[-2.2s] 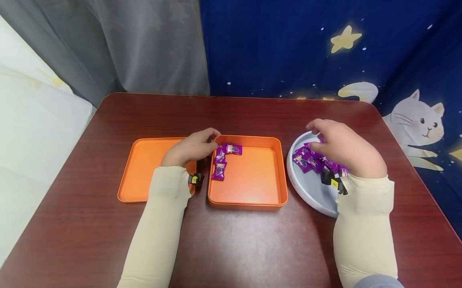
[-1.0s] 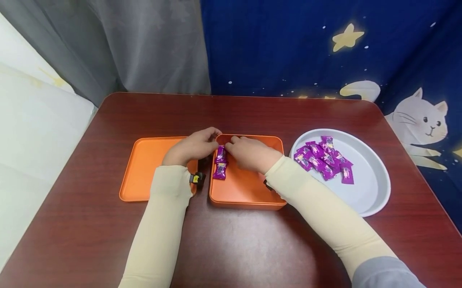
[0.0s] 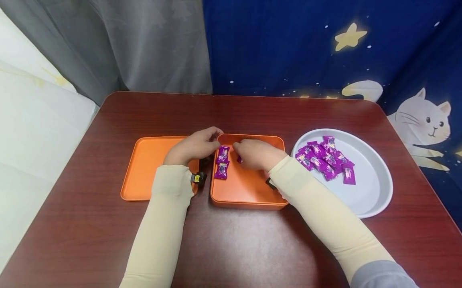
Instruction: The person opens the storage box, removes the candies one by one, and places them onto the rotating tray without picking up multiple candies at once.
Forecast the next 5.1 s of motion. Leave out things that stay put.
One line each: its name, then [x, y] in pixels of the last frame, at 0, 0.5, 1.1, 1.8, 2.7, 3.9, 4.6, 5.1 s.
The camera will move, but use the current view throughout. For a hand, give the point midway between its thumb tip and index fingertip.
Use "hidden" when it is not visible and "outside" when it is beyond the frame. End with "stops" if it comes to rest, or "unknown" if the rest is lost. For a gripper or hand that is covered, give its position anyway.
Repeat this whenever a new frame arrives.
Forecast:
purple wrapped candy: [239, 158] [243, 158] [249, 157] [274, 149] [318, 142] [328, 146] [326, 144] hidden
right hand: [234, 157] [239, 162] [245, 160] [268, 151] [313, 143] [321, 149] [319, 148] [319, 144]

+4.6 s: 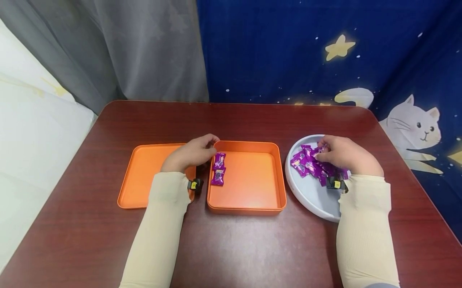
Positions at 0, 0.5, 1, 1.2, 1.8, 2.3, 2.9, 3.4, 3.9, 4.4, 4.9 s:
purple wrapped candy: [219, 160] [219, 160] [219, 160] [219, 160] [219, 160] [218, 161] [221, 166] [225, 168] [227, 168] [235, 159] [256, 151]
right hand: [314, 154] [314, 150] [284, 148] [264, 152] [230, 161] [219, 165] [218, 165] [220, 167] [222, 167] [229, 161] [249, 153]

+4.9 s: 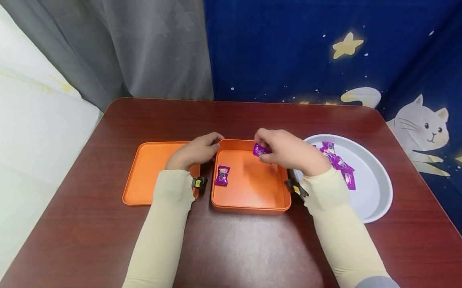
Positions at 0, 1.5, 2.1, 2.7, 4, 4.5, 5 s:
purple wrapped candy: [261, 150] [322, 152] [322, 153] hidden hidden hidden hidden
right hand: [254, 153] [317, 158] [317, 160] [319, 152] [249, 156] [231, 168] [221, 179]

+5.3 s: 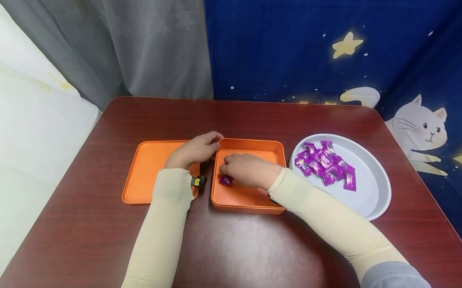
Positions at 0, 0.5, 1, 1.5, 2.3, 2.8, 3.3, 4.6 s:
purple wrapped candy: [226, 180] [229, 178] [233, 175] [244, 166] [262, 156] [298, 147] [328, 143] [336, 147]
right hand: [223, 178] [225, 177] [229, 174] [238, 169] [256, 159] [292, 149] [325, 146] [325, 150]

